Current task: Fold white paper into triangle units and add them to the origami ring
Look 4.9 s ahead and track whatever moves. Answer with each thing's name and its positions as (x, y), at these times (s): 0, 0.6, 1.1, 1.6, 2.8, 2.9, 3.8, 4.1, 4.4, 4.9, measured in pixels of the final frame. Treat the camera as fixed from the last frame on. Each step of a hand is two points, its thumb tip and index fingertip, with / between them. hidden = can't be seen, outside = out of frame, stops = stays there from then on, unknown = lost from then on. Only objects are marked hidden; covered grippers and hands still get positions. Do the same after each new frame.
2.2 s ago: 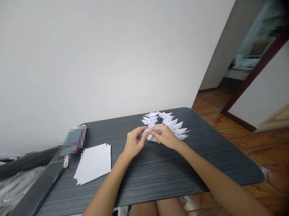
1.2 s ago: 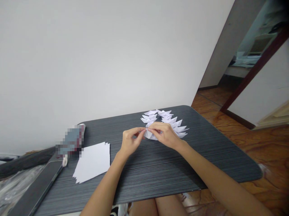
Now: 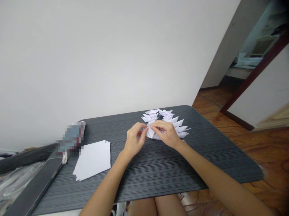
folded white paper boat: (150, 130) (151, 127) (151, 127) (150, 125) (149, 126) (149, 126) (147, 129) (147, 130) (149, 127) (149, 122)
left hand: (147, 130)/(149, 130) (147, 128)/(149, 128) (150, 134)/(147, 130) (147, 131)/(144, 131) (147, 130)/(144, 122) (147, 130)/(144, 119) (149, 133)/(149, 133) (149, 132)/(150, 134) (145, 128)/(145, 134) (141, 125)/(142, 127)
right hand: (152, 127)/(150, 130) (154, 125)/(152, 125) (158, 123)/(156, 122) (154, 126)/(152, 123) (151, 128)/(151, 122) (151, 128)/(150, 122) (149, 132)/(147, 126) (149, 131)/(147, 129) (152, 126)/(151, 127) (156, 120)/(154, 121)

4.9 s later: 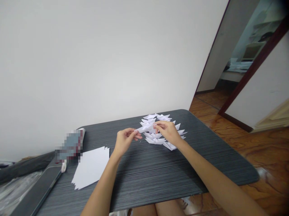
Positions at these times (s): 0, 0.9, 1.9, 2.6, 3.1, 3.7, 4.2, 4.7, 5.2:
folded white paper boat: (146, 128) (160, 128) (177, 113) (135, 120) stops
white square paper sheet: (92, 166) (92, 166) (92, 166) (92, 166) (92, 166) (92, 166) (92, 166) (90, 164) (93, 156)
left hand: (139, 131)/(140, 133) (134, 130)/(135, 131) (114, 171)/(116, 169) (117, 170)/(121, 171) (117, 171)/(120, 172) (96, 179)/(98, 167) (96, 183)/(99, 167) (91, 172)/(95, 168) (96, 168)/(97, 163)
right hand: (153, 126)/(151, 126) (164, 126)/(165, 128) (182, 112)/(182, 114) (142, 117)/(141, 117) (142, 118)/(140, 116) (151, 120)/(149, 119) (163, 124)/(160, 124) (167, 126)/(164, 126) (133, 156)/(129, 157)

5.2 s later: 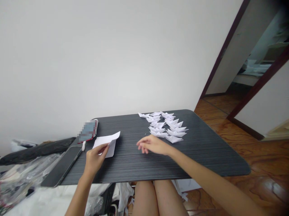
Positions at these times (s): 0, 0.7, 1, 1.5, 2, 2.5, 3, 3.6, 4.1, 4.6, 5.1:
white square paper sheet: (107, 140) (111, 141) (111, 143) (111, 142) (111, 143) (101, 132) (140, 127) (150, 125) (150, 122) (150, 128) (149, 134)
left hand: (110, 148)/(110, 145) (121, 147)/(121, 147) (119, 148)/(120, 148) (120, 148)/(119, 149) (117, 146)/(118, 148) (87, 127)/(91, 127) (126, 119)/(127, 124) (140, 124)/(143, 125) (147, 128)/(149, 125) (152, 130)/(154, 126) (151, 127)/(152, 124)
right hand: (140, 142)/(136, 143) (121, 145)/(122, 139) (121, 145)/(123, 139) (120, 148)/(122, 141) (119, 147)/(122, 141) (113, 149)/(114, 144) (152, 118)/(146, 126) (155, 123)/(152, 122) (160, 118)/(154, 112) (157, 123)/(156, 124) (152, 126)/(152, 127)

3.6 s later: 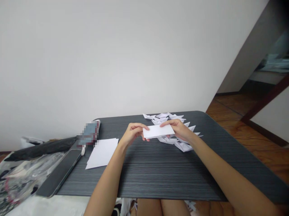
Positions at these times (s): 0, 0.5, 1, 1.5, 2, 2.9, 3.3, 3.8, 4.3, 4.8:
white square paper sheet: (158, 131) (158, 127) (158, 135) (156, 143) (158, 146) (159, 140) (155, 138) (141, 128) (152, 132) (157, 144)
left hand: (145, 129)/(149, 130) (155, 134)/(156, 129) (160, 136)/(162, 132) (159, 133)/(160, 129) (158, 132)/(160, 134) (153, 127)/(154, 131) (148, 126)/(149, 128) (133, 120)/(133, 120) (142, 124)/(143, 119) (154, 134)/(152, 137)
right hand: (164, 128)/(160, 127) (170, 122)/(162, 115) (166, 129)/(165, 129) (161, 132)/(160, 132) (161, 133)/(164, 134) (159, 129)/(159, 132) (156, 136)/(158, 138) (160, 142)/(159, 143) (155, 137)/(157, 142) (158, 139)/(162, 145)

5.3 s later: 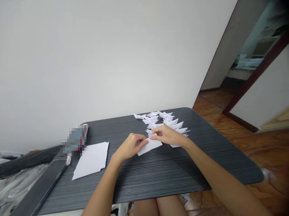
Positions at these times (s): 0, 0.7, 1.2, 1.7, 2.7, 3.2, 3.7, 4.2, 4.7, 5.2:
white square paper sheet: (149, 145) (148, 137) (149, 137) (149, 136) (151, 136) (149, 137) (149, 138) (150, 139) (152, 139) (153, 138)
left hand: (149, 141)/(148, 144) (141, 133)/(143, 132) (144, 131)/(148, 135) (146, 133)/(147, 137) (143, 132)/(146, 129) (142, 133)/(145, 131) (145, 131)/(146, 133) (146, 133)/(145, 134) (147, 133)/(147, 135) (150, 133)/(150, 129)
right hand: (151, 137)/(154, 139) (151, 132)/(148, 133) (152, 131)/(151, 133) (153, 131)/(153, 134) (154, 131)/(154, 134) (154, 132)/(153, 136) (154, 132)/(153, 137) (155, 133)/(154, 137) (149, 133)/(150, 135) (151, 129)/(154, 136)

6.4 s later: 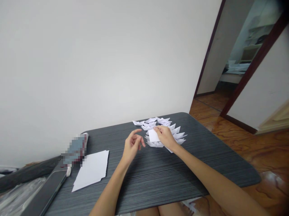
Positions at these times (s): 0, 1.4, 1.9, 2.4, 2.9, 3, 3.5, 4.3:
white square paper sheet: (154, 136) (153, 141) (150, 144) (151, 146) (151, 139) (151, 139) (153, 139) (150, 141)
left hand: (144, 137)/(143, 131) (149, 144)/(149, 139) (147, 140)/(150, 143) (147, 141)/(151, 145) (150, 140)/(148, 141) (151, 141)/(149, 142) (148, 141)/(147, 132) (146, 139)/(145, 137)
right hand: (153, 128)/(154, 135) (146, 133)/(149, 140) (147, 138)/(149, 140) (147, 139)/(153, 141) (149, 131)/(155, 134) (149, 131)/(155, 134) (150, 130)/(154, 133) (149, 137)/(147, 134)

